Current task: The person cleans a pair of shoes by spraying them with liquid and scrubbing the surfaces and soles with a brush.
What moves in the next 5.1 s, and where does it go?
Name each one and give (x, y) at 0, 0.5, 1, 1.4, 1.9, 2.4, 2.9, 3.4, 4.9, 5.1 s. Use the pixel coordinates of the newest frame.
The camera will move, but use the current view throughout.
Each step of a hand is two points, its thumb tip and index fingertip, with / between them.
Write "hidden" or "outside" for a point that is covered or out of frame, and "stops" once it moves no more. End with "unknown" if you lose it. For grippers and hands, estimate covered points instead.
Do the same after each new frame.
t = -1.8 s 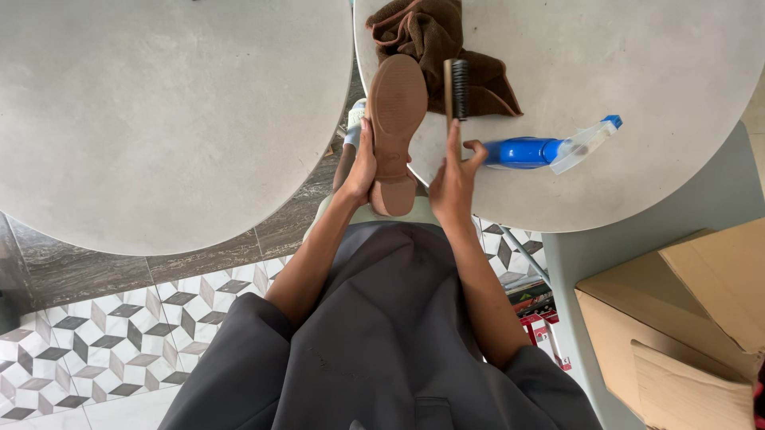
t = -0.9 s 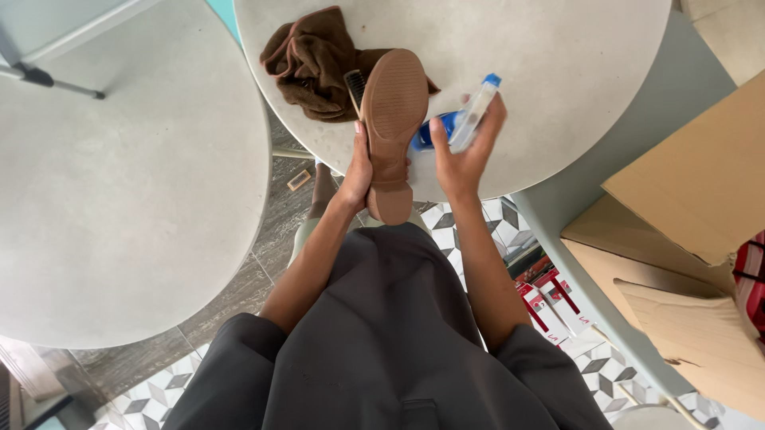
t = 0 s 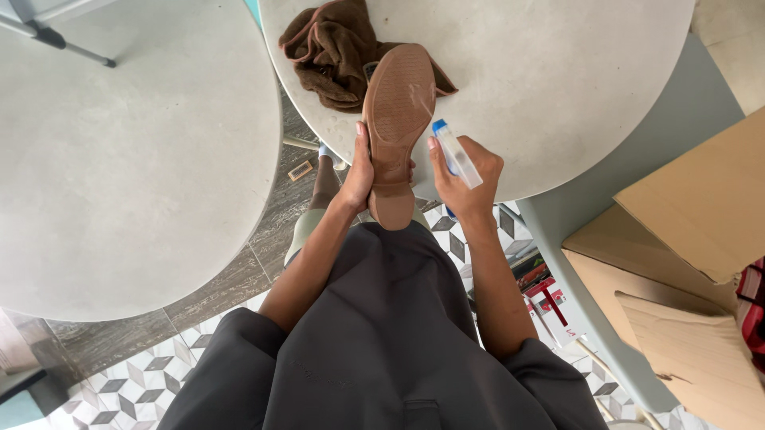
brown shoe: (394, 134) (397, 136) (388, 136) (363, 136) (359, 142) (346, 153) (352, 153) (354, 159) (373, 139) (373, 158)
wooden scrub brush: (369, 72) (369, 72) (369, 72) (369, 72) (369, 72) (370, 117) (323, 124) (293, 167) (299, 164) (342, 130)
blue spray bottle: (457, 165) (444, 166) (472, 145) (470, 154) (460, 156) stops
left hand: (356, 126)/(409, 146) (357, 127)/(407, 141) (350, 129)/(401, 145) (322, 133)/(382, 143) (319, 142)/(377, 147) (306, 153)/(367, 158) (316, 147)/(373, 157) (322, 155)/(358, 143) (339, 153)/(351, 138) (340, 154)/(377, 157)
right hand: (430, 138)/(444, 155) (423, 137)/(434, 143) (477, 99)/(497, 93) (452, 139)/(522, 116) (416, 197)/(427, 204) (394, 150)/(409, 111) (387, 166)/(383, 129) (369, 212)/(365, 171) (366, 203)/(359, 167) (394, 170)/(393, 132)

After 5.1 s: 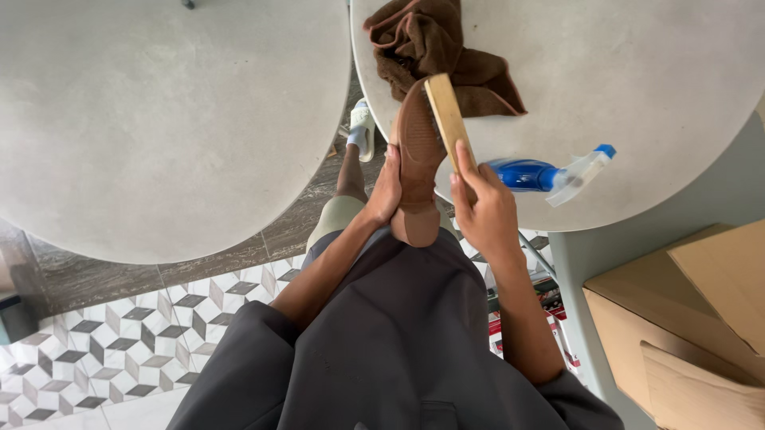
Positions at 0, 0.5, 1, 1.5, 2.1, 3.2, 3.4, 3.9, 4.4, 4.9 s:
brown shoe: (420, 160) (415, 153) (412, 149) (413, 140) (409, 158) (425, 162) (409, 156) (407, 151) (410, 136) (410, 158)
wooden scrub brush: (452, 129) (450, 142) (435, 158) (423, 172) (464, 123) (474, 105) (430, 153) (418, 163) (425, 173) (426, 201)
left hand: (390, 150)/(422, 159) (382, 135)/(428, 158) (381, 131)/(420, 140) (375, 133)/(410, 146) (374, 142)/(430, 166) (396, 153)/(423, 154) (384, 144)/(398, 136) (367, 135)/(404, 137) (370, 125)/(402, 124) (373, 132)/(415, 148)
right hand: (453, 177)/(461, 139) (458, 182)/(462, 151) (449, 194)/(447, 166) (441, 203)/(434, 176) (463, 166)/(471, 140) (474, 145)/(483, 116) (438, 192)/(444, 159) (434, 201)/(435, 175) (441, 205)/(434, 177) (447, 219)/(435, 199)

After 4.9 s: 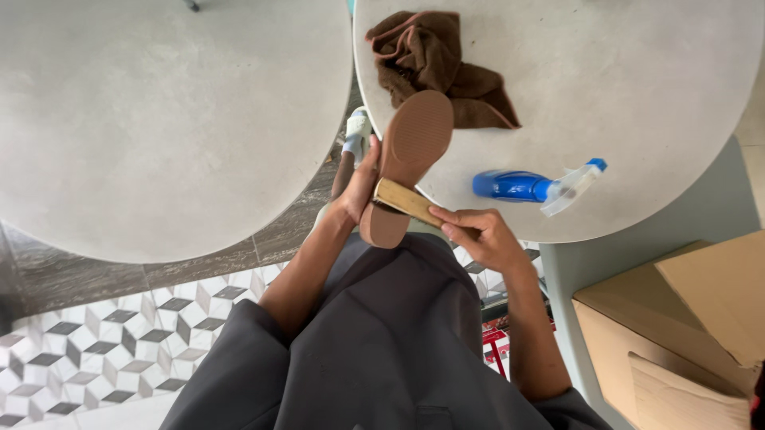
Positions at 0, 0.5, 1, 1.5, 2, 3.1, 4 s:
brown shoe: (405, 166) (413, 160) (391, 145) (405, 160) (407, 165) (392, 168) (406, 170)
wooden scrub brush: (422, 208) (409, 189) (420, 188) (437, 176) (449, 142) (441, 166) (454, 120)
left hand: (371, 139)/(410, 157) (369, 135)/(418, 153) (341, 138)/(394, 146) (374, 147)/(410, 146) (372, 156)/(423, 164) (361, 157)/(406, 170) (373, 153)/(407, 153)
right hand: (441, 227)/(430, 206) (433, 213)/(421, 188) (440, 213)/(428, 187) (438, 213)/(441, 185) (444, 184)/(453, 157) (439, 198)/(456, 162) (450, 163)/(463, 127)

